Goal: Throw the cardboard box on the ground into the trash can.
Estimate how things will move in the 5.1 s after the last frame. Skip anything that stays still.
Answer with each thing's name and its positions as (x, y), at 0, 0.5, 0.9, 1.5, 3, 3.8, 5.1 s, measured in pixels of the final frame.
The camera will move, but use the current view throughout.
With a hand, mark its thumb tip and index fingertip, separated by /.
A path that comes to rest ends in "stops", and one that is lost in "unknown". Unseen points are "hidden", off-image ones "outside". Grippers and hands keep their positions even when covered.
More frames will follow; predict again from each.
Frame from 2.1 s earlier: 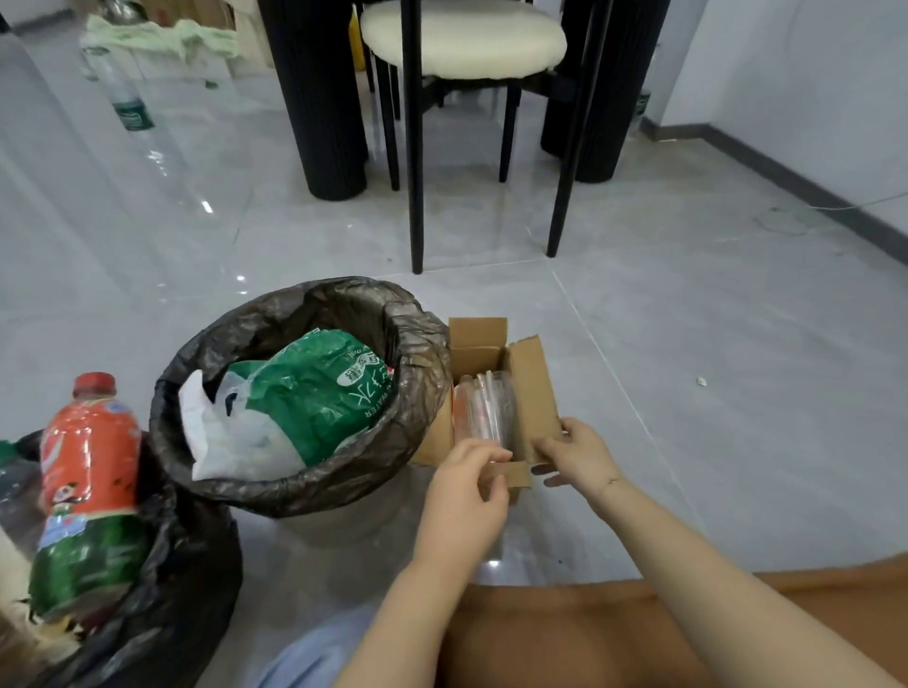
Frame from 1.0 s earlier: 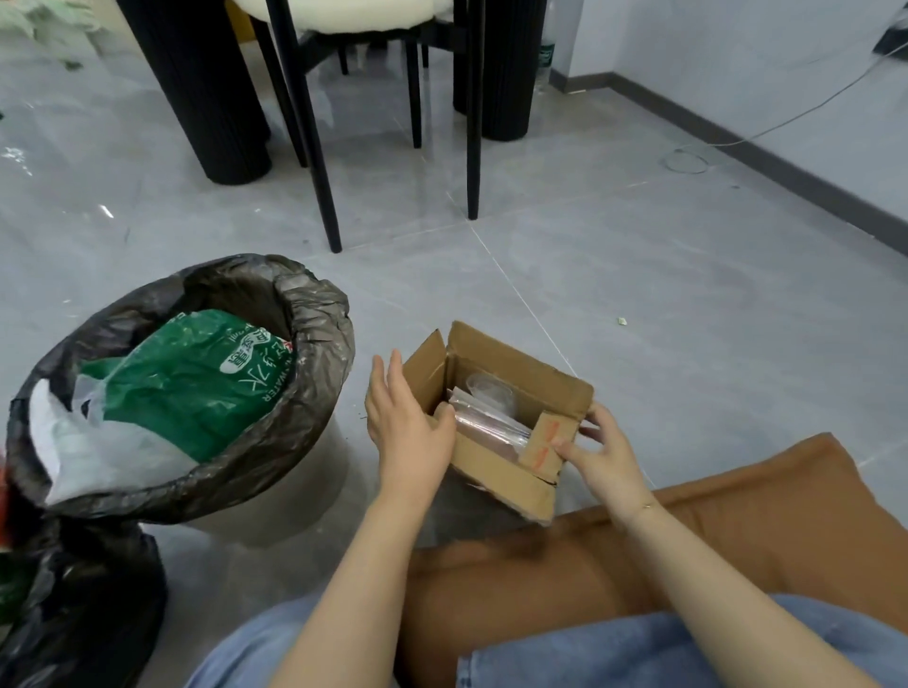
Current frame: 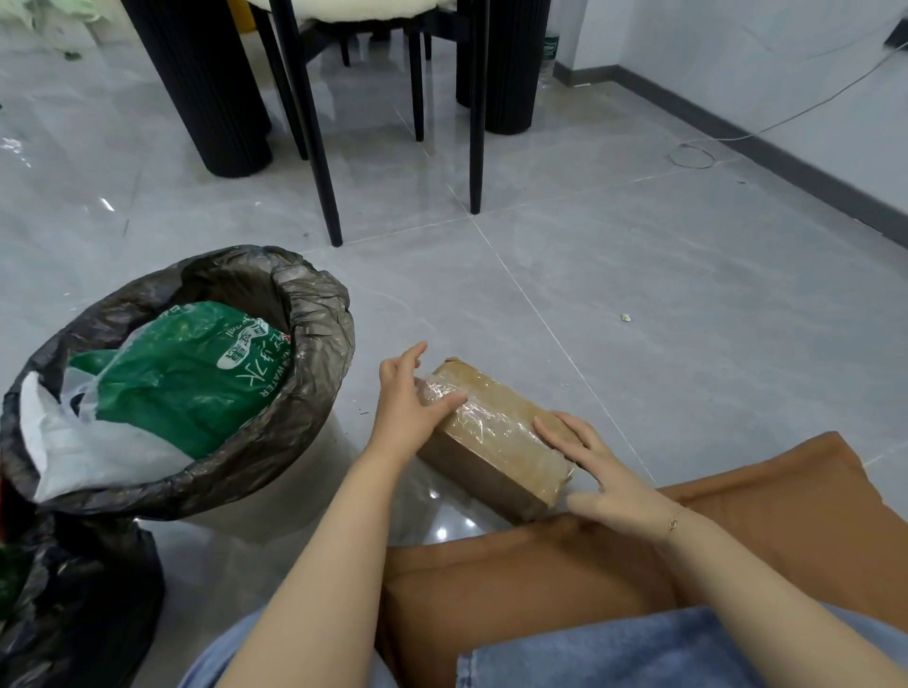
brown cardboard box: (494, 440) (499, 440) (464, 348) (121, 324) (153, 331) (178, 336) (221, 341)
left hand: (466, 392)/(429, 343) (464, 391)/(446, 383) (390, 315)/(353, 293) (30, 422)/outside (158, 396)/(63, 322) (200, 417)/(117, 314) (256, 395)/(211, 264)
right hand: (570, 500)/(531, 426) (541, 444)/(588, 407) (553, 351)/(604, 291) (203, 300)/(183, 187) (339, 411)/(314, 442) (293, 292)/(321, 328) (391, 312)/(365, 338)

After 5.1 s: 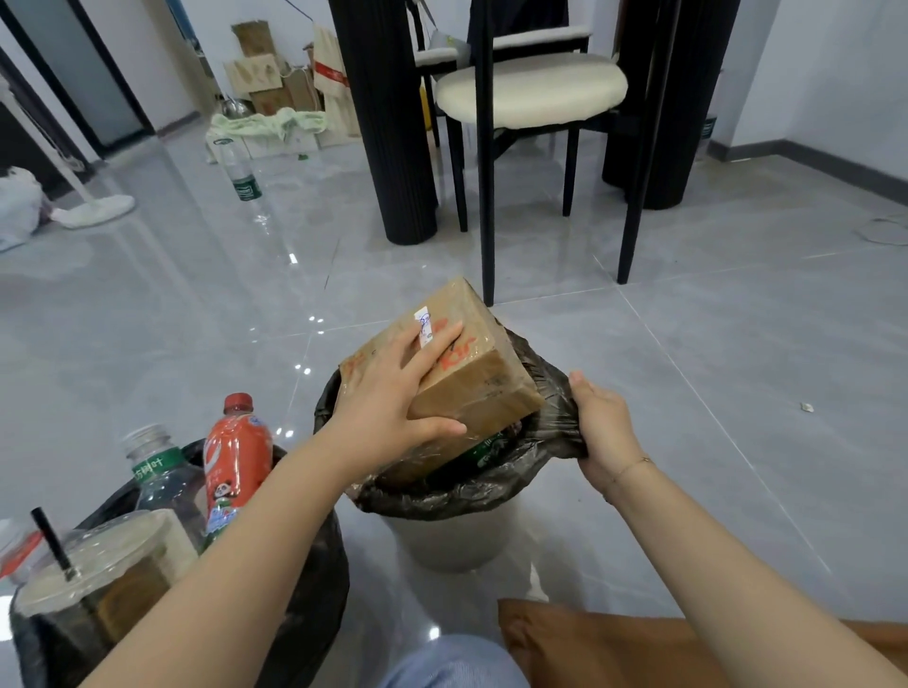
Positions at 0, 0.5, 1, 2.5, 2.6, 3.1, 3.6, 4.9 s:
brown cardboard box: (440, 380) (446, 372) (463, 346) (463, 322) stops
black-lined trash basket full of bottles: (177, 575) (177, 575) (177, 575) (177, 575) (199, 604) (208, 570) (233, 477) (250, 414)
left hand: (469, 428)/(456, 321) (482, 458)/(437, 338) (490, 392)/(446, 318) outside outside (120, 673)/(136, 643) (156, 532)/(162, 518) (210, 466)/(223, 444)
right hand: (570, 372)/(543, 392) (572, 367)/(562, 394) (589, 404)/(576, 398) (268, 653)/(244, 631) (242, 677)/(215, 658) (124, 641)/(113, 651) (214, 518)/(221, 504) (265, 444)/(260, 418)

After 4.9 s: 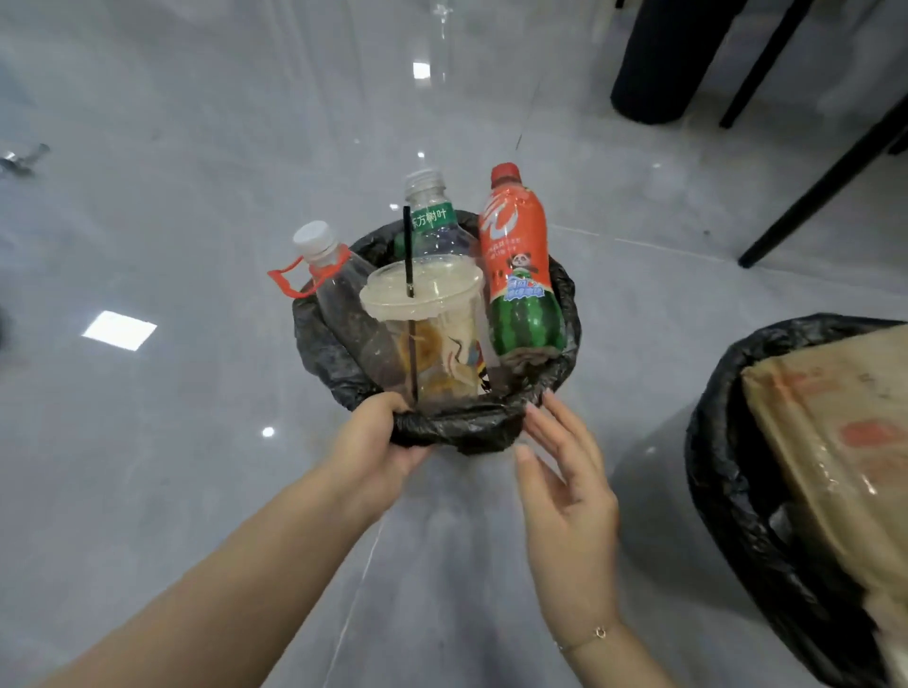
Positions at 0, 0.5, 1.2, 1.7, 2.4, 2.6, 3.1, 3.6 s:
brown cardboard box: (844, 447) outside hidden hidden hidden hidden hidden hidden
grey trash can with black liner: (780, 511) (859, 505) outside hidden hidden hidden hidden hidden
black-lined trash basket full of bottles: (437, 329) (387, 361) (653, 229) outside outside outside hidden outside
left hand: (412, 419)/(423, 384) (413, 494)/(402, 432) outside/(818, 320) unknown
right hand: (518, 448)/(521, 408) (749, 510)/(691, 515) unknown

